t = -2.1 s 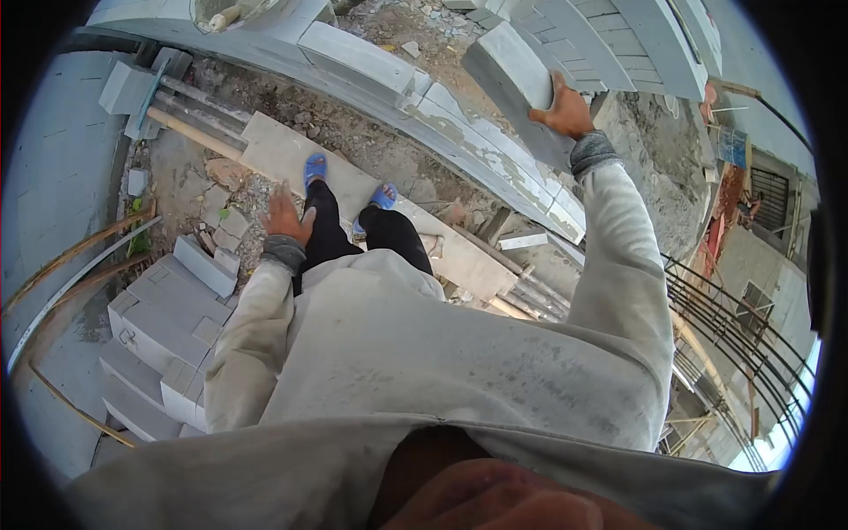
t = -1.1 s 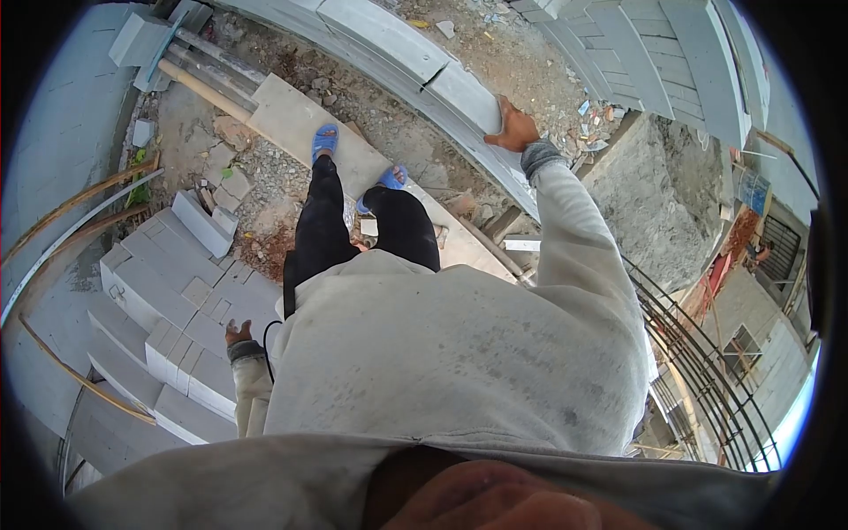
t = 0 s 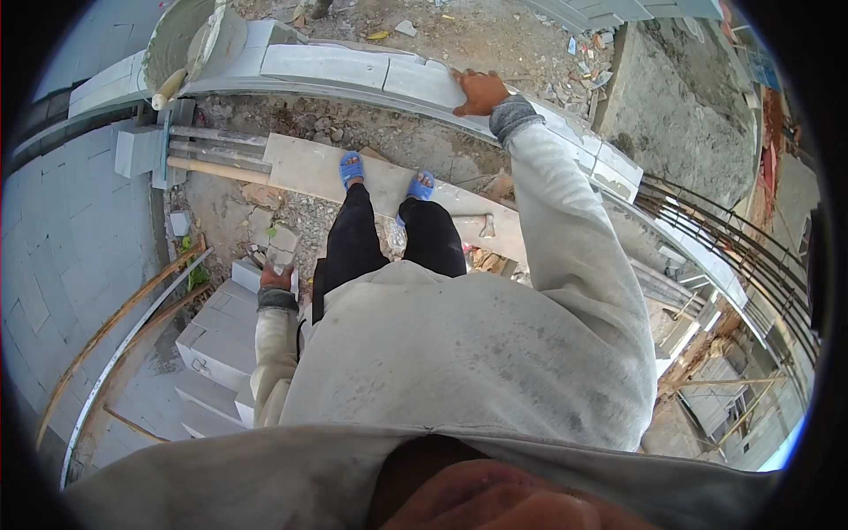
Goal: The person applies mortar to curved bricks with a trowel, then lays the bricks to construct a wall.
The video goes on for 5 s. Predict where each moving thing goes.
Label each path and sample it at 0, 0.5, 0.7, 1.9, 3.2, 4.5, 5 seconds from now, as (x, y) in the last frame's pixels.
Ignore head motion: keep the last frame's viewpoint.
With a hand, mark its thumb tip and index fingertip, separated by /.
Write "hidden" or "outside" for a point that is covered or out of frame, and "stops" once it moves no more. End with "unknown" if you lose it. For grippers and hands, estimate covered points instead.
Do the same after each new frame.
hatchet with wooden handle: (476, 220) (476, 220) (480, 221) (522, 168) (523, 161) (332, 30) (339, 35)
left hand: (293, 267)/(274, 256) (409, 116)/(426, 79) (413, 100)/(433, 69) (442, 109)/(462, 76) (438, 108)/(460, 76) (333, 67)/(314, 87) (330, 65)/(316, 86)
right hand: (460, 108)/(455, 68) (449, 236)/(457, 233) (456, 214)/(461, 221) (518, 171)/(523, 162) (519, 168)/(522, 158) (317, 38)/(341, 19) (326, 41)/(347, 24)

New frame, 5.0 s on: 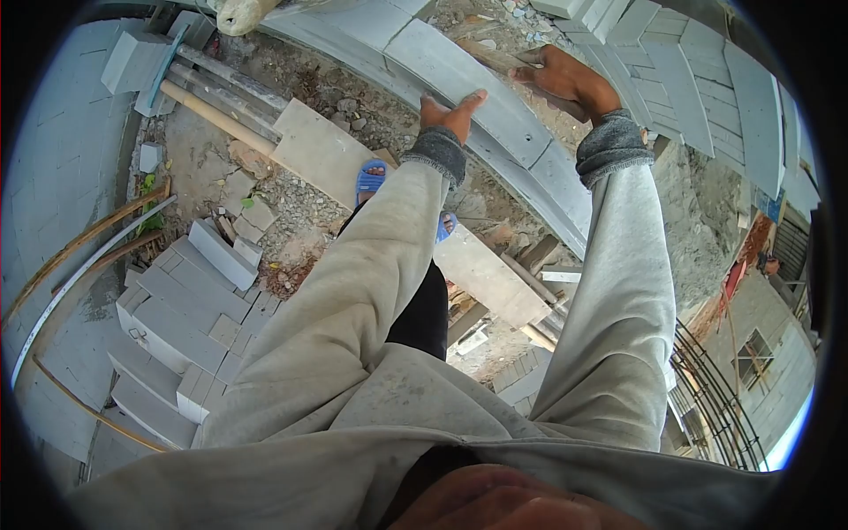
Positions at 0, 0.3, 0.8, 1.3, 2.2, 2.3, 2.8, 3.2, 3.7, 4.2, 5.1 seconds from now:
hatchet with wooden handle: (510, 66) (512, 69) (506, 69) (522, 86) (537, 97) (532, 81) (512, 67) (479, 91) (534, 122) (515, 304) (504, 196)
left hand: (481, 98)/(430, 100) (480, 97)/(423, 99) (481, 96)/(423, 99) (480, 97)/(425, 99) (481, 95)/(436, 99) (481, 94)/(434, 99) (482, 99)/(429, 95) (471, 98)/(434, 91) (475, 96)/(450, 91) (512, 159)/(479, 126) (493, 137)/(540, 112)
right hand: (513, 76)/(536, 66) (519, 79)/(536, 66) (520, 86)/(533, 72) (534, 94)/(543, 81) (553, 109)/(566, 97) (546, 93)/(560, 86) (521, 85)/(545, 85) (499, 141)/(516, 102) (544, 189)/(561, 152) (505, 320)/(511, 313) (517, 230)/(521, 204)

